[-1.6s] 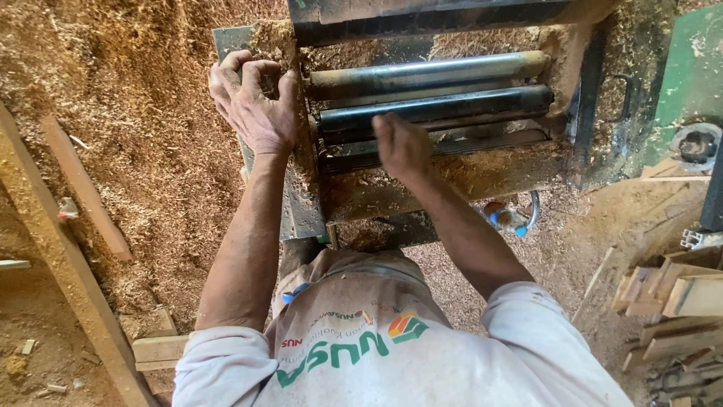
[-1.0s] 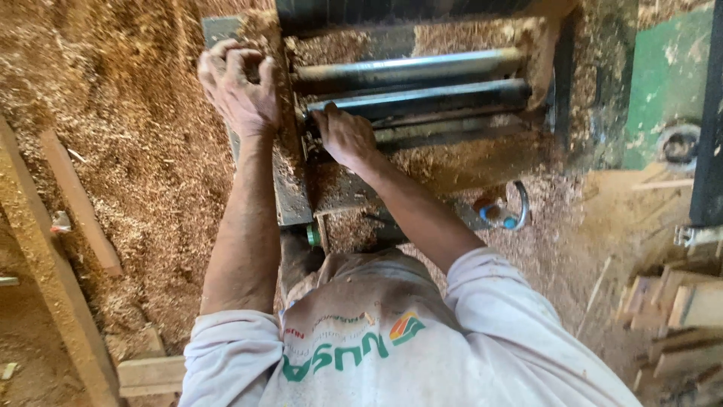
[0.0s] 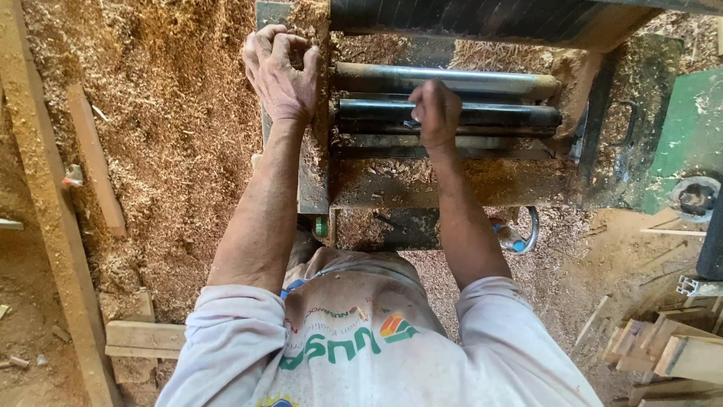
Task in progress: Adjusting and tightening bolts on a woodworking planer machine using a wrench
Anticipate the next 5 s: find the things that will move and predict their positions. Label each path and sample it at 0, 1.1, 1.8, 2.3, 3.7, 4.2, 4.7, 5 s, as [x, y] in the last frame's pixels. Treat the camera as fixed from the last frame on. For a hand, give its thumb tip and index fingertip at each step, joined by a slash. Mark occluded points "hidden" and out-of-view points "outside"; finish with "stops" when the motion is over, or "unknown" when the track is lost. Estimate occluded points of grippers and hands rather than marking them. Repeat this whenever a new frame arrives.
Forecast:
small steel wrench: [411, 122] [416, 131] [409, 123] [409, 126] [392, 129] [394, 127] [384, 125] hidden
right hand: [430, 86]/[412, 100] [421, 139]/[426, 141] [409, 127]/[423, 126] [417, 126]/[430, 127] [408, 146]/[406, 141] [405, 132]/[407, 131] [397, 133]/[397, 138] [387, 115]/[385, 129]

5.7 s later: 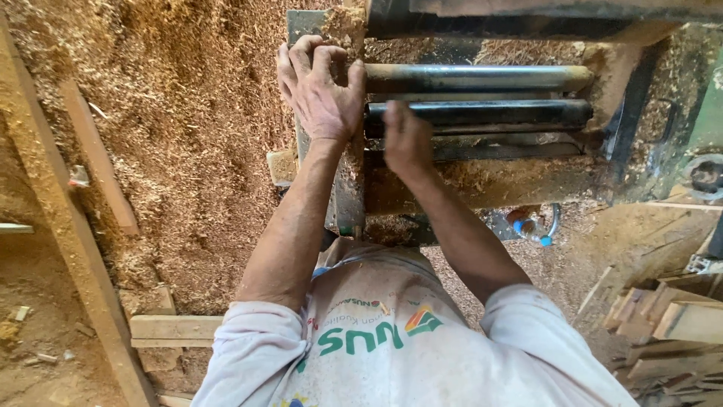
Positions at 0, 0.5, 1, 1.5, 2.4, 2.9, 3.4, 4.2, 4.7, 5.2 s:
small steel wrench: hidden hidden [398, 123] [401, 135] hidden hidden [409, 207] [527, 233] [584, 246] [593, 195]
left hand: [358, 66]/[344, 60] [354, 68]/[344, 68] [353, 70]/[344, 69] [354, 71]/[345, 69] [361, 63]/[356, 53] [361, 67]/[347, 64] [348, 64]/[332, 66] [449, 124]/[427, 116] [450, 125]/[436, 108] [443, 144]/[435, 132]
right hand: [394, 110]/[383, 128] [374, 112]/[367, 115] [405, 126]/[411, 125] [412, 142]/[416, 141] [407, 123]/[399, 125] [365, 119]/[362, 109] [459, 145]/[432, 153] [505, 290]/[487, 296] [590, 260]/[575, 252] [588, 208]/[587, 201]

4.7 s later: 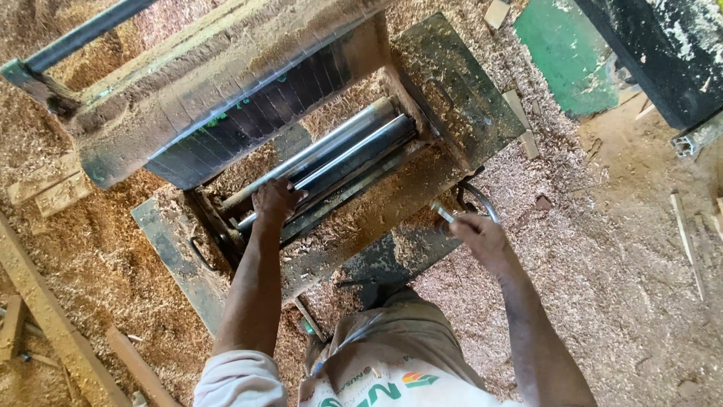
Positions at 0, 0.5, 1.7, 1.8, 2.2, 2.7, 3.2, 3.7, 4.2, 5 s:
small steel wrench: [445, 214] [438, 169] [417, 131] [415, 129] [407, 124] [410, 123] [405, 127] [400, 132] [412, 136] hidden
left hand: [304, 192]/[291, 188] [316, 207]/[304, 203] [308, 206]/[290, 194] [309, 208]/[291, 194] [309, 208]/[291, 193] [309, 207]/[291, 192] [311, 206]/[290, 190] [305, 211]/[288, 194] [248, 224]/[238, 223] [216, 225]/[202, 221]
right hand: [449, 224]/[453, 222] [438, 181]/[443, 175] [422, 138]/[423, 133] [423, 135]/[423, 129] [418, 122]/[418, 124] [419, 121]/[419, 123] [411, 108]/[407, 106] [404, 131]/[414, 138] [418, 136]/[427, 135] [397, 145]/[406, 152]

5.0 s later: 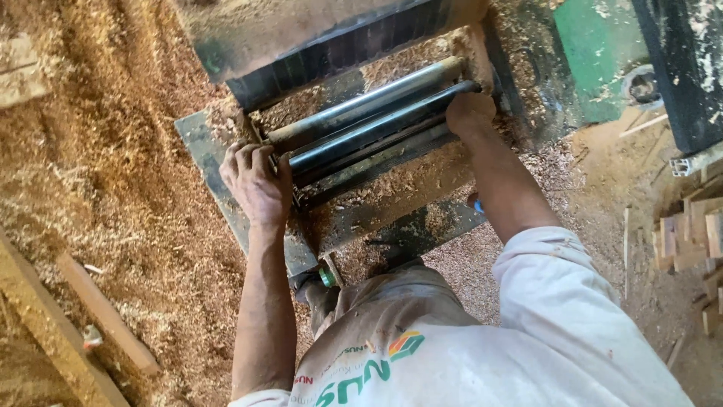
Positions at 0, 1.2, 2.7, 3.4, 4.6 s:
small steel wrench: hidden [447, 115] hidden [428, 123] hidden
right hand: [461, 112]/[466, 121] [459, 112]/[460, 112] [432, 127]/[441, 140] [439, 118]/[446, 126] [415, 135]/[426, 142]

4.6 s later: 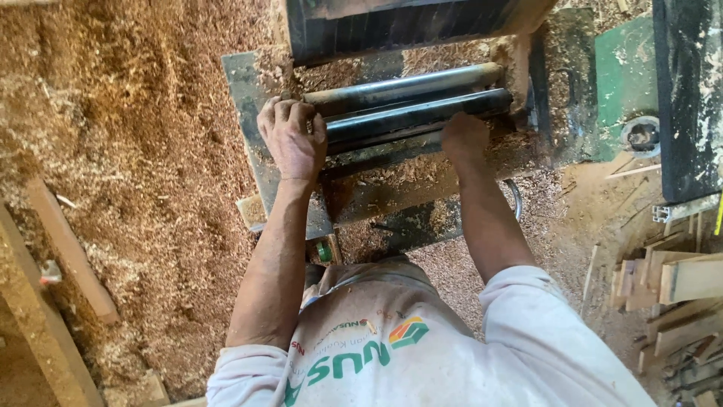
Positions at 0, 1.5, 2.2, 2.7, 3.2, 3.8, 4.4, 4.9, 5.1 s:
small steel wrench: hidden [438, 126] [437, 131] hidden hidden [419, 134] stops
right hand: [446, 128]/[454, 138] [447, 125]/[453, 129] [442, 130]/[446, 140] [414, 141]/[421, 149] [424, 140]/[428, 159] [426, 149]/[427, 154] [420, 132]/[420, 125] [422, 131]/[423, 136] [424, 135]/[423, 140]

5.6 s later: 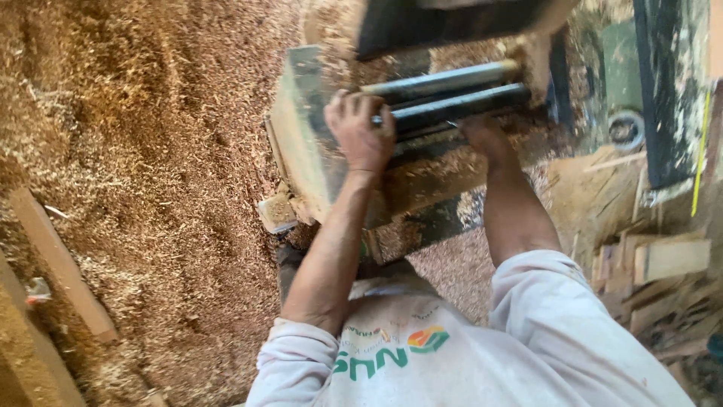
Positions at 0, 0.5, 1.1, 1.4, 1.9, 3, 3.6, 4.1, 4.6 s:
small steel wrench: [454, 124] [453, 128] [452, 133] [451, 136] [447, 130] [440, 133] [432, 135] stops
left hand: [384, 108]/[380, 104] [386, 112]/[382, 107] [385, 108]/[380, 106] [381, 106]/[377, 105] [380, 109]/[378, 108] [369, 102]/[349, 82] [369, 102]/[347, 82] [370, 100]/[351, 83] [370, 100]/[355, 84]
right hand: [463, 131]/[466, 143] [433, 141]/[434, 152] [439, 146]/[441, 152] [463, 139]/[455, 138] [460, 144]/[460, 153] [445, 137]/[446, 136] [432, 142]/[432, 152] [432, 144]/[429, 152] [440, 145]/[442, 156]

